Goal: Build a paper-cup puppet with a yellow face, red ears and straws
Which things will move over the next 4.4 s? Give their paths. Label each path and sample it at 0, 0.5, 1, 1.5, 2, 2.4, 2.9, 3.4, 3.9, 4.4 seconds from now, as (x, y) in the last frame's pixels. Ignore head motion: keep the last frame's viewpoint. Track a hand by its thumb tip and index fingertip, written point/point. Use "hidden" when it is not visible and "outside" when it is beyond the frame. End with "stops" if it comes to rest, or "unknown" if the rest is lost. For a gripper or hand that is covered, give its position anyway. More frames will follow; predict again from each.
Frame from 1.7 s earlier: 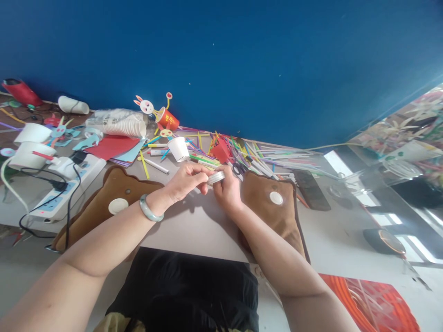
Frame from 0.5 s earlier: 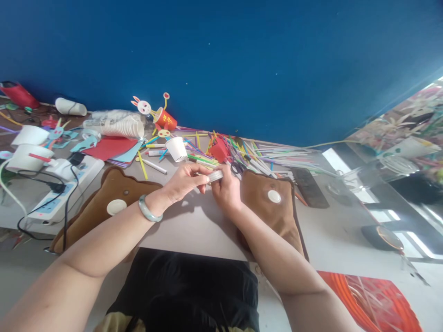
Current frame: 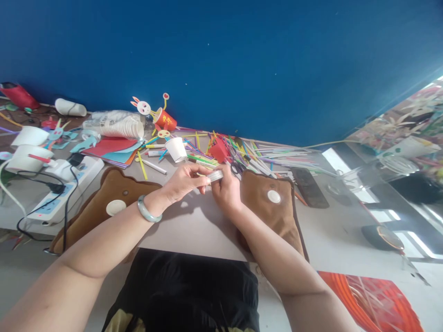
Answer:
left hand: (210, 179)/(214, 176) (209, 180)/(214, 176) (209, 179)/(214, 177) (205, 170)/(205, 171) (207, 174)/(203, 178) (202, 175)/(200, 178) (204, 174)/(202, 179) (199, 175)/(198, 178) (201, 169)/(201, 176) (201, 172)/(200, 173)

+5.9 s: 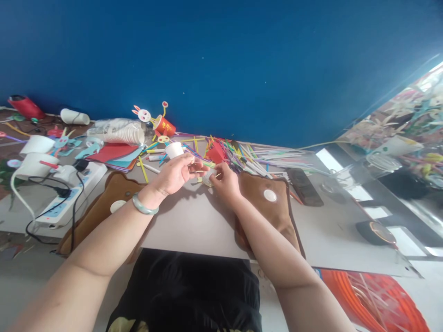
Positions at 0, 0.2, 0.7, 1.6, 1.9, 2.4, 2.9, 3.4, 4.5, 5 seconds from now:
clear tape roll: (210, 177) (210, 177) (222, 167) (183, 204) (175, 194) (175, 196) (180, 198) (175, 200) stops
small dark thread snips: hidden hidden hidden hidden (227, 172) (226, 169) (206, 179) (223, 195) (204, 193) (207, 192)
left hand: (195, 157)/(192, 163) (195, 158)/(192, 165) (193, 160)/(189, 166) (184, 155)/(181, 162) (187, 158)/(184, 163) (189, 159)/(187, 165) (189, 159)/(188, 164) (192, 163)/(191, 167) (197, 167)/(194, 172) (197, 169)/(194, 174)
right hand: (211, 175)/(214, 171) (212, 174)/(211, 173) (219, 169)/(221, 169) (209, 197)/(205, 189) (234, 173)/(235, 173) (227, 167)/(231, 167) (209, 182)/(209, 176) (227, 198)/(228, 205) (203, 198)/(209, 202) (206, 196)/(211, 201)

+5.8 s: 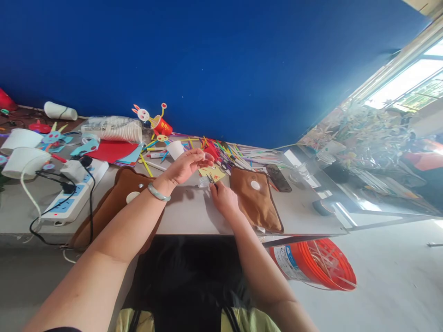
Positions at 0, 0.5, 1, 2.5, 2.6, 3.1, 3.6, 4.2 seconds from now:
strip of clear tape: hidden (202, 157) (202, 159) (203, 150) (204, 150) (206, 156) (210, 160) (233, 161)
left hand: (205, 155)/(201, 159) (200, 148)/(195, 153) (199, 148)/(196, 154) (197, 150)/(195, 154) (200, 153)/(196, 156) (206, 160)/(202, 162) (209, 162)/(206, 165) (197, 140)/(195, 143)
right hand: (211, 184)/(214, 188) (212, 185)/(216, 186) (206, 193)/(205, 176) (210, 141)/(204, 147) (209, 144)/(204, 149) (210, 157)/(209, 160) (214, 161)/(217, 162) (233, 156)/(236, 155)

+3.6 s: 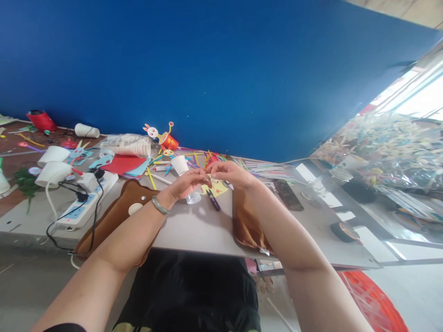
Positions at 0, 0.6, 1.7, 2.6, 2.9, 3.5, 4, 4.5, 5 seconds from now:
strip of clear tape: (208, 175) (230, 177) (233, 178) (234, 181) (235, 184) (235, 190) (229, 194) stops
left hand: (206, 177)/(204, 180) (196, 156)/(194, 159) (238, 184)/(226, 173) (230, 183)/(226, 184) (232, 189)/(227, 193) (225, 198)/(224, 207) (223, 200)/(223, 211) (228, 204)/(224, 216) (231, 205)/(226, 218)
right hand: (210, 177)/(215, 178) (229, 172)/(233, 171) (239, 163)/(240, 168) (244, 162)/(243, 168) (244, 163)/(244, 169) (248, 172)/(250, 175) (240, 176)/(244, 180) (234, 178)/(239, 180) (227, 182)/(232, 184)

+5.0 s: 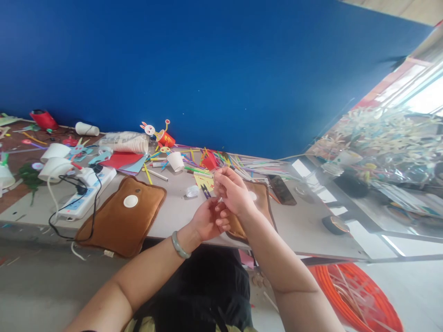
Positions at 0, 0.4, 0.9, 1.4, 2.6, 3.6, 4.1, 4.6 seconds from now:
strip of clear tape: (217, 187) (215, 177) (219, 175) (218, 173) (210, 160) (202, 169) stops
paper-cup puppet with yellow face and red ears: (174, 160) (174, 160) (175, 161) (180, 161) (198, 168) (195, 174) stops
left hand: (222, 197)/(216, 209) (229, 236)/(225, 248) (170, 156)/(167, 154) (180, 154)/(174, 151) (197, 163)/(195, 165) (194, 168)/(192, 170) (199, 171)/(190, 173) (201, 173)/(197, 176)
right hand: (215, 174)/(220, 176) (218, 172)/(223, 175) (221, 168)/(225, 172) (220, 169)/(223, 173) (209, 157)/(213, 160) (204, 171)/(207, 173) stops

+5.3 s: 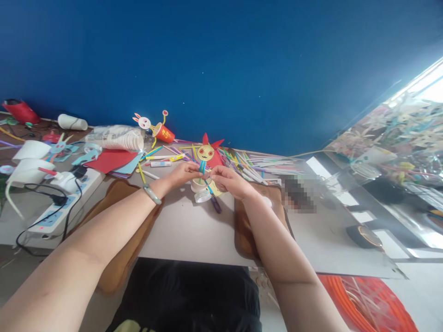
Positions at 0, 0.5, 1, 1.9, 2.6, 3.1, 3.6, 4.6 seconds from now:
paper-cup puppet with yellow face and red ears: (200, 180) (203, 182) (205, 183) (205, 185) (206, 187) (205, 188) (205, 188) (209, 187)
left hand: (205, 175)/(202, 178) (210, 180)/(199, 183) (207, 179)/(202, 184) (214, 182)/(209, 182) (211, 182)/(211, 184) (212, 184)/(212, 186) (211, 181)/(210, 183) (216, 183)/(213, 185)
right hand: (210, 176)/(212, 177) (205, 178)/(208, 180) (208, 174)/(210, 177) (207, 173)/(209, 175) (208, 171)/(210, 175) (208, 171)/(211, 175) (210, 171)/(211, 175) (215, 169)/(217, 172)

